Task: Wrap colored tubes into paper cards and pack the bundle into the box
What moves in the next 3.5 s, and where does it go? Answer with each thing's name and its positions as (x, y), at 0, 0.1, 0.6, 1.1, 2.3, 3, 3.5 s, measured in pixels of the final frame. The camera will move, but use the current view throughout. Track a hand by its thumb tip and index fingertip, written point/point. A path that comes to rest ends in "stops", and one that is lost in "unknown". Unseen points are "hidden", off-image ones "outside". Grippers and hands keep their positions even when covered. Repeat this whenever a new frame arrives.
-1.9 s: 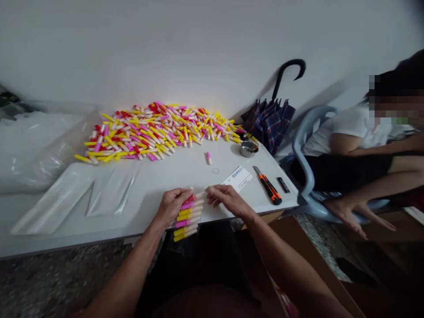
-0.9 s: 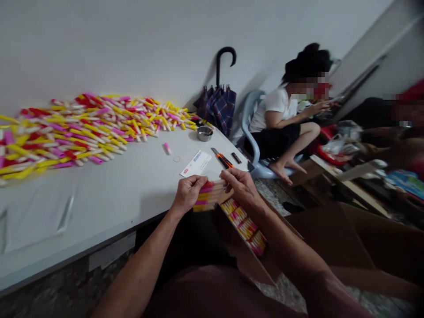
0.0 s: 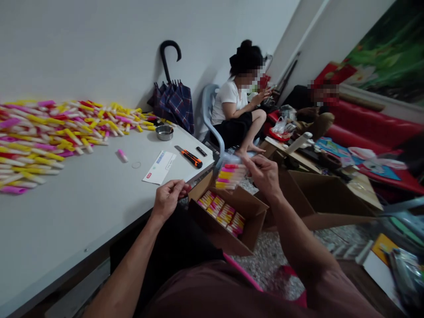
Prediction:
clear packet of colored tubes: (230, 175) (233, 178) (232, 186) (229, 191) (185, 260) (185, 273) (181, 255)
left hand: (186, 181)/(187, 184) (184, 183)/(185, 186) (183, 190)/(183, 192) (184, 196)/(184, 197) (177, 238)/(179, 231) (182, 264)/(171, 263) (181, 259)/(175, 243)
right hand: (245, 159)/(244, 168) (245, 166)/(243, 173) (245, 172)/(246, 180) (234, 180)/(236, 188) (183, 234)/(182, 236) (195, 256)/(192, 259) (194, 246)/(199, 228)

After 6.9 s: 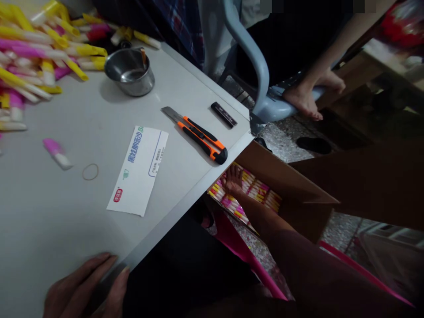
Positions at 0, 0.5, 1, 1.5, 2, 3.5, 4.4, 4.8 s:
clear plastic sleeve: hidden hidden hidden outside outside (51, 259) (76, 253) (63, 261)

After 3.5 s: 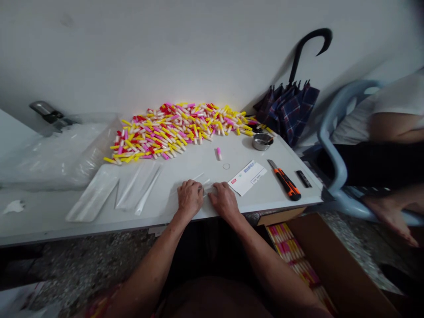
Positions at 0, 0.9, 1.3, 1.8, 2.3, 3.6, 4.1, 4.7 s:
white printed paper card: (247, 178) (247, 178) (247, 178) (242, 178) (247, 175) (229, 180) (209, 184) (212, 187)
clear plastic sleeve: (201, 185) (207, 190) (207, 189) (207, 188) (204, 188) (200, 190) (195, 189) (195, 191)
right hand: (211, 193)/(212, 185) (211, 194)/(212, 191) (218, 187)/(218, 180) (245, 173)/(257, 165) (271, 165)/(270, 169) (244, 163)/(245, 168) (218, 173)/(219, 176) (218, 177)/(224, 177)

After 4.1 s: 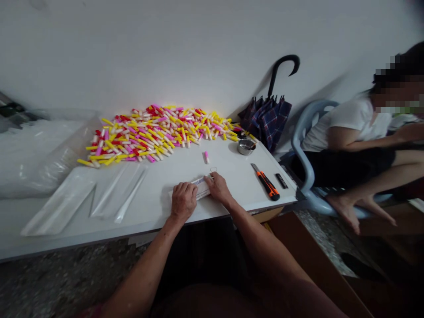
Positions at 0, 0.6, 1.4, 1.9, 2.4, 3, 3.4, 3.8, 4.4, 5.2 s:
clear plastic sleeve: (184, 192) (183, 195) (176, 196) (175, 197) (174, 196) (166, 200) (165, 198) (164, 203) (168, 198) (163, 201)
pink and white tube: (206, 157) (206, 157) (213, 168) (196, 184) (193, 189) hidden hidden hidden hidden hidden
yellow and white tube: hidden hidden hidden hidden hidden hidden hidden hidden (202, 183) (192, 190)
right hand: (206, 176)/(207, 179) (206, 180)/(212, 179) (213, 167)/(216, 171) (203, 188)/(201, 186) (202, 190)/(201, 186) (199, 196)/(194, 182) (203, 158)/(203, 157) (196, 144)/(198, 146) (207, 185)/(209, 189) (198, 185)/(194, 181)

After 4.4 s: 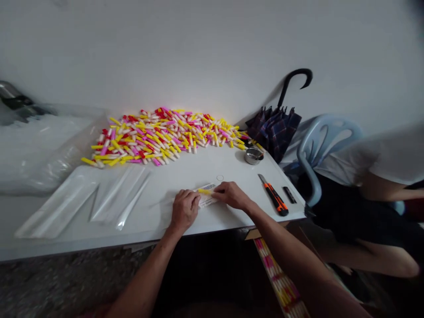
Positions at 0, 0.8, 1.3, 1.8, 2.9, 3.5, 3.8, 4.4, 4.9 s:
yellow and white tube: (208, 193) (197, 199) (190, 192) hidden hidden hidden hidden hidden hidden
right hand: (214, 195)/(215, 199) (205, 194)/(200, 189) (198, 151)/(199, 154) unknown

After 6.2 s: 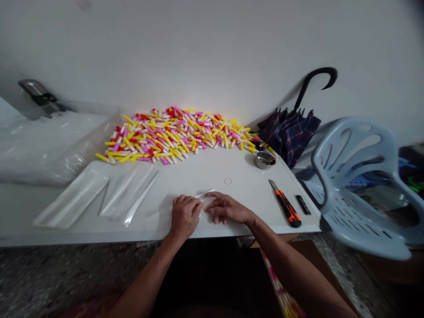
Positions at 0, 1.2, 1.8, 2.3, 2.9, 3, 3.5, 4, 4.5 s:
white printed paper card: (205, 199) (205, 201) (204, 202) (203, 200) (204, 200) (203, 199) (203, 201) (199, 201) (197, 199)
clear plastic sleeve: (172, 214) (171, 212) (169, 219) (169, 218) (168, 220) (169, 218) (167, 217) (163, 216) (162, 217)
pink and white tube: hidden hidden (221, 170) (204, 202) (203, 205) (202, 206) hidden hidden hidden
left hand: (202, 203)/(202, 207) (200, 203)/(200, 206) (199, 203)/(200, 206) (200, 203)/(201, 205) (200, 203)/(200, 205) (201, 203)/(201, 205) (199, 203)/(200, 206) (197, 203)/(198, 208) (193, 199)/(194, 202)
right hand: (210, 213)/(203, 198) (222, 157)/(221, 154) (225, 175)/(226, 178) (212, 203)/(213, 207) (212, 209)/(208, 199) (210, 210)/(208, 202) (208, 208)/(207, 193) (203, 211)/(201, 190) (195, 152)/(199, 149)

